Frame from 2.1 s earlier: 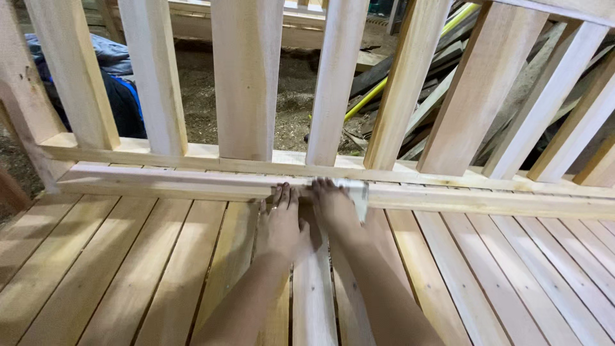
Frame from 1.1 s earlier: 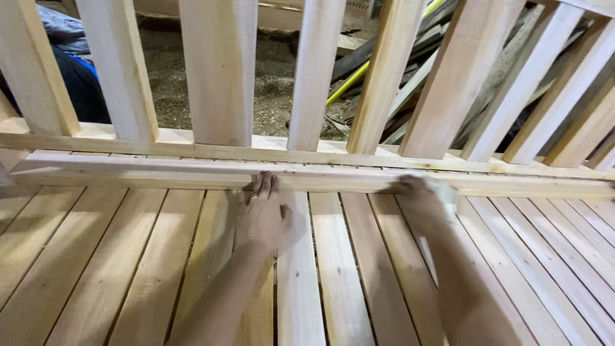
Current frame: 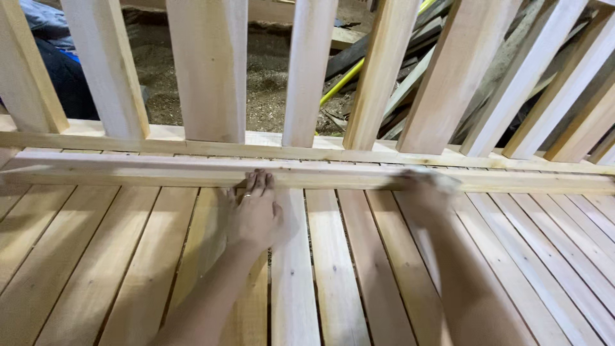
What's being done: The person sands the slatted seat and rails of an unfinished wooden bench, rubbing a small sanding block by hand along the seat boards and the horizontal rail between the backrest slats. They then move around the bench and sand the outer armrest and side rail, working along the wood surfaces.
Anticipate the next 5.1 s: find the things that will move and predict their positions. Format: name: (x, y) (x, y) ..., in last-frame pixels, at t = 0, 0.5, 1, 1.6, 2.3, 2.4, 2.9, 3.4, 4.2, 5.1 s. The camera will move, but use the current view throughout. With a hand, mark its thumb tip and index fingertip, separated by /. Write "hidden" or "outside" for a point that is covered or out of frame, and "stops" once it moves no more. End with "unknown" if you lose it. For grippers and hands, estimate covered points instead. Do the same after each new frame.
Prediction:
folded sandpaper sheet with printed backing: (434, 183) (407, 179) (337, 174) (340, 177) (424, 184) (405, 185) (461, 192) (408, 179) (447, 194) (420, 222)
left hand: (273, 205)/(267, 173) (274, 205)/(268, 173) (282, 206)/(271, 173) (283, 207)/(273, 172) (274, 202)/(269, 173) (274, 202)/(270, 173) (274, 207)/(269, 175) (270, 208)/(265, 176) (273, 205)/(267, 173) (289, 204)/(289, 181)
right hand: (392, 188)/(393, 174) (370, 189)/(366, 178) (300, 175)/(301, 170) (313, 182)/(307, 160) (389, 171)/(387, 174) (364, 176)/(364, 176) (421, 182)/(412, 182) (380, 169)/(371, 165) (403, 188)/(402, 181) (408, 235)/(412, 225)

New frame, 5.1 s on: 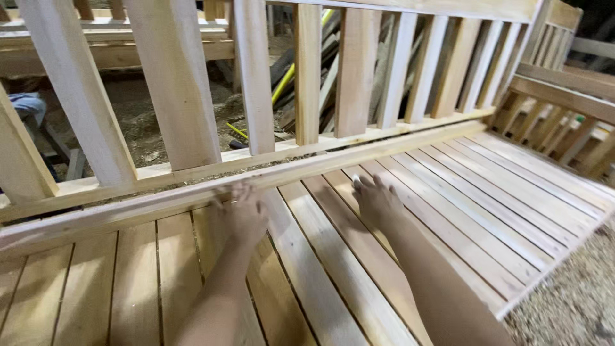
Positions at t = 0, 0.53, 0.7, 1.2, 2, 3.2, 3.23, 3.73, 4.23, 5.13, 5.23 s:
folded sandpaper sheet with printed backing: (361, 183) (344, 176) (342, 163) (403, 147) (420, 148) (388, 151) (375, 153) (398, 145) (330, 161) (390, 148) (411, 146)
left hand: (260, 203)/(254, 186) (280, 206)/(270, 189) (312, 203)/(300, 189) (307, 203)/(288, 191) (277, 188)/(261, 169) (286, 181)/(283, 174) (285, 181)/(281, 175) (295, 180)/(273, 168) (303, 181)/(285, 165) (305, 186)/(286, 167) (304, 187)/(285, 167)
right hand: (356, 195)/(357, 188) (326, 191)/(320, 177) (327, 175)/(318, 163) (383, 156)/(381, 154) (405, 153)/(402, 147) (359, 163)/(360, 151) (347, 167)/(348, 158) (374, 158)/(369, 153) (321, 171)/(316, 165) (369, 162)/(367, 161) (389, 159)/(388, 158)

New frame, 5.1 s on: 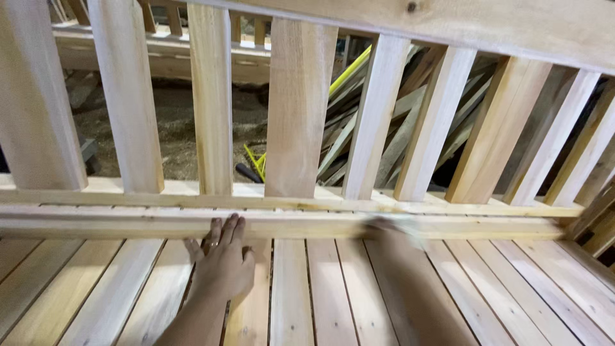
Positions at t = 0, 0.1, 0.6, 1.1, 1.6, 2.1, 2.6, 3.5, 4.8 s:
folded sandpaper sheet with printed backing: (399, 230) (436, 235) (315, 222) (306, 224) (463, 236) (304, 224) (337, 227) (255, 224) (295, 224)
left hand: (247, 252)/(236, 219) (247, 251)/(236, 219) (237, 253)/(222, 220) (238, 254)/(223, 221) (239, 254)/(223, 222) (233, 255)/(217, 222) (236, 255)/(221, 222) (234, 256)/(211, 219) (223, 244)/(209, 218)
right hand: (363, 241)/(363, 238) (398, 243)/(399, 240) (292, 234)/(285, 227) (282, 232)/(276, 227) (411, 235)/(405, 232) (283, 244)/(281, 231) (308, 233)/(304, 233) (238, 239)/(236, 227) (272, 238)/(272, 232)

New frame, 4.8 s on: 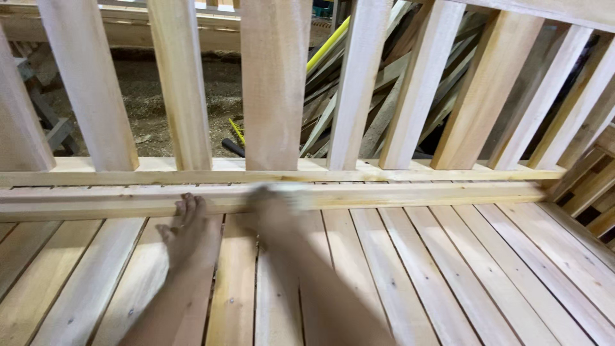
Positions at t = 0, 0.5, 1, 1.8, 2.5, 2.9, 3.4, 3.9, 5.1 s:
folded sandpaper sheet with printed backing: (283, 196) (440, 203) (327, 197) (291, 223) (401, 203) (401, 194) (394, 196) (456, 191) (482, 195)
left hand: (209, 218)/(193, 193) (215, 210)/(194, 195) (216, 208)/(200, 192) (276, 210)/(280, 206) (404, 212)/(402, 207) (413, 205)/(412, 190) (404, 211)/(398, 195) (461, 200)/(458, 191) (484, 200)/(485, 192)
right hand: (260, 211)/(259, 204) (394, 202)/(391, 201) (306, 217)/(297, 207) (326, 201)/(315, 204) (474, 229)/(469, 224) (486, 235)/(480, 228) (493, 229)/(485, 219) (519, 245)/(509, 232) (522, 245)/(513, 235)

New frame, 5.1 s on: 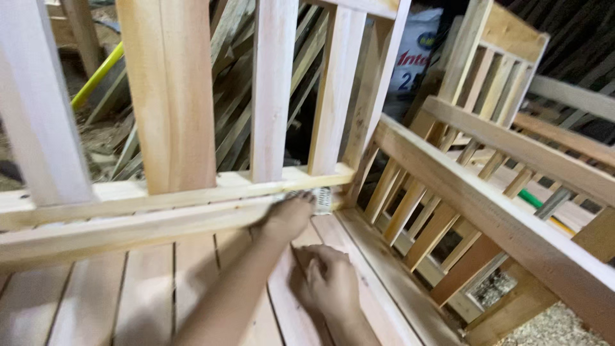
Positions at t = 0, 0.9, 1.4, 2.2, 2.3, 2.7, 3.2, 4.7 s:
folded sandpaper sheet with printed backing: (307, 202) (189, 220) (204, 218) (265, 215) (199, 237) (286, 207) (194, 221) (220, 208)
left hand: (307, 208)/(313, 198) (190, 241)/(213, 220) (198, 238)/(223, 224) (266, 230)/(282, 219) (193, 259)/(227, 237) (290, 214)/(302, 202) (186, 242)/(211, 221) (230, 213)/(229, 211)
right hand: (315, 261)/(310, 249) (309, 270)/(299, 241) (311, 274)/(307, 254) (327, 269)/(316, 252) (324, 270)/(313, 251) (311, 272)/(304, 255) (311, 279)/(306, 256) (278, 273)/(287, 242)

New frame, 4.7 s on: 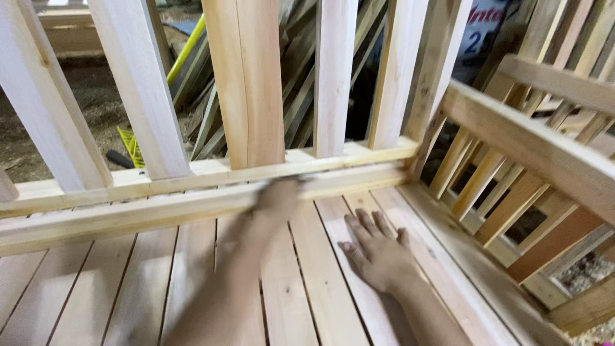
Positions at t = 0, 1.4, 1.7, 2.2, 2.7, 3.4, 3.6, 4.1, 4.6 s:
folded sandpaper sheet with printed backing: (283, 184) (124, 205) (214, 189) (222, 186) (271, 181) (350, 186) (378, 176) (247, 197) (380, 177)
left hand: (293, 188)/(292, 186) (148, 216)/(158, 201) (220, 202)/(228, 186) (235, 191)/(227, 191) (278, 187)/(279, 182) (346, 205)/(349, 185) (378, 191)/(383, 177) (248, 217)/(258, 196) (372, 186)/(393, 178)
right hand: (343, 244)/(350, 216) (343, 246)/(346, 218) (341, 245)/(343, 218) (344, 248)/(345, 219) (342, 248)/(344, 219) (349, 249)/(348, 223) (388, 237)/(389, 212) (400, 247)/(400, 221) (396, 247)/(398, 223)

